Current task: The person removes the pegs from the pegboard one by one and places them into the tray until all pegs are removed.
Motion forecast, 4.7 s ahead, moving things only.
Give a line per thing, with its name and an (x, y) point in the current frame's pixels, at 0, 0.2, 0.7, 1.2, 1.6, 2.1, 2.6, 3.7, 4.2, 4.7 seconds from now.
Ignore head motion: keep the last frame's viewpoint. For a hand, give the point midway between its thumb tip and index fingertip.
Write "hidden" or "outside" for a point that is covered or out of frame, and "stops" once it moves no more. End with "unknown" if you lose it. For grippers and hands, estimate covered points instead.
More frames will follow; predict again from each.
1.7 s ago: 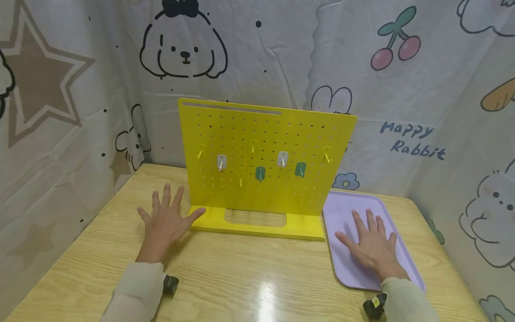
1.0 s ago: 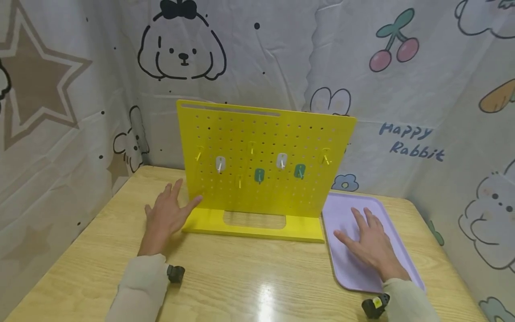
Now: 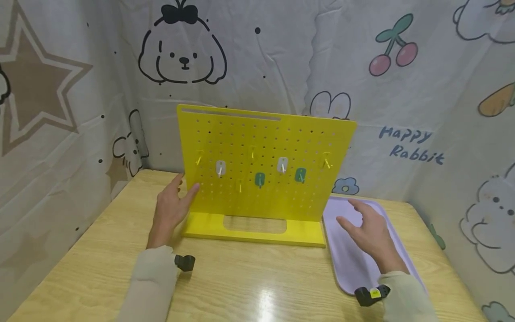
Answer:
yellow peg hook: (327, 160) (327, 160) (327, 160) (327, 160) (327, 160) (327, 160) (327, 158) (353, 184) (349, 196) (344, 208)
right hand: (341, 207) (343, 202) (342, 190) (334, 179) (335, 171) (328, 167) (325, 166) (349, 189) (348, 199) (343, 210)

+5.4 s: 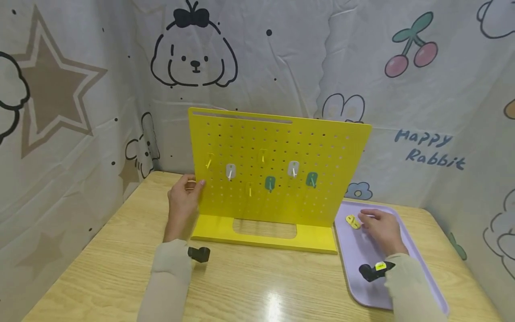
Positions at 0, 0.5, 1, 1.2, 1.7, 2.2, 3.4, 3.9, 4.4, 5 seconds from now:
green peg hook: (311, 179) (311, 179) (311, 179) (311, 179) (311, 179) (311, 179) (340, 183) (362, 189) (368, 201) (366, 216)
right hand: (357, 212) (358, 198) (346, 188) (340, 185) (317, 184) (310, 186) (339, 190) (360, 195) (366, 204) (363, 217)

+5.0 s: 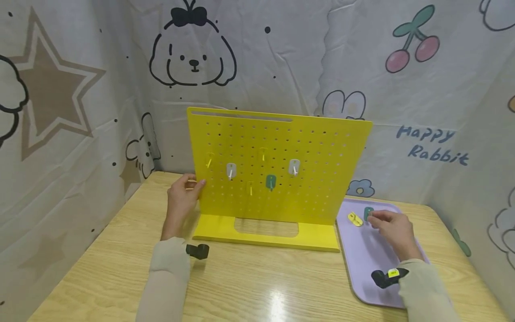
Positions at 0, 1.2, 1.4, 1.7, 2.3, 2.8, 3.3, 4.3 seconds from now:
green peg hook: (368, 214) (364, 224) stops
white peg hook: (294, 167) (294, 167) (294, 167) (294, 167) (294, 167) (294, 167) (293, 167) (331, 175)
right hand: (365, 215) (358, 191) (352, 186) (337, 181) (306, 178) (293, 176) (292, 176) (331, 185)

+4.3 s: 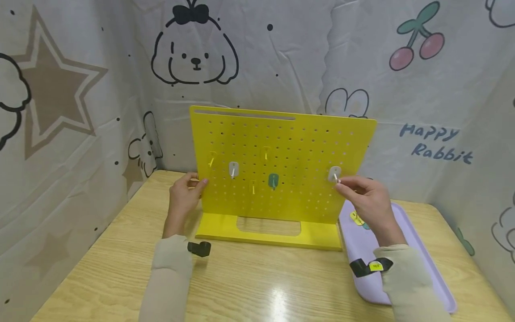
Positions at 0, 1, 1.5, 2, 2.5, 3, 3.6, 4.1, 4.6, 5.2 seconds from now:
white peg hook: (334, 174) (358, 205) (354, 220) (352, 229) stops
right hand: (334, 184) (355, 207) (353, 221) (354, 219) (350, 203) (329, 194) (297, 191) (279, 190) (272, 189) (274, 188)

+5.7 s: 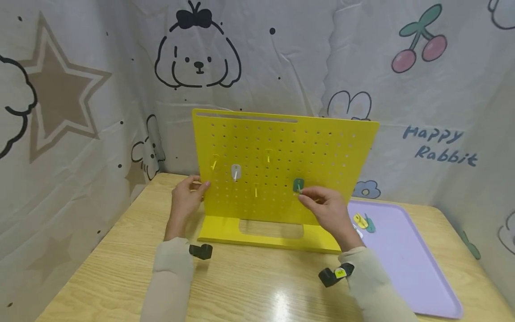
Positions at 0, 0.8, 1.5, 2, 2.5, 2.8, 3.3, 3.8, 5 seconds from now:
green peg hook: (299, 185) (357, 196) (380, 215) (378, 224) (378, 228) stops
right hand: (297, 194) (356, 202) (377, 217) (379, 223) (378, 218) (375, 210) (356, 194) (324, 188) (267, 167)

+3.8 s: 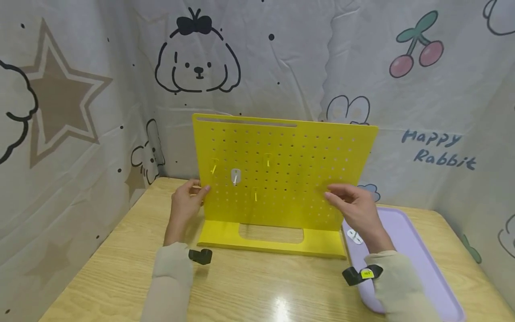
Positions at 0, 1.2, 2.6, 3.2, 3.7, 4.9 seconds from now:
yellow peg hook: (268, 161) (268, 161) (295, 172) (336, 187) (369, 201) (387, 229)
right hand: (324, 191) (267, 171) (292, 182) (336, 196) (366, 206) (387, 227)

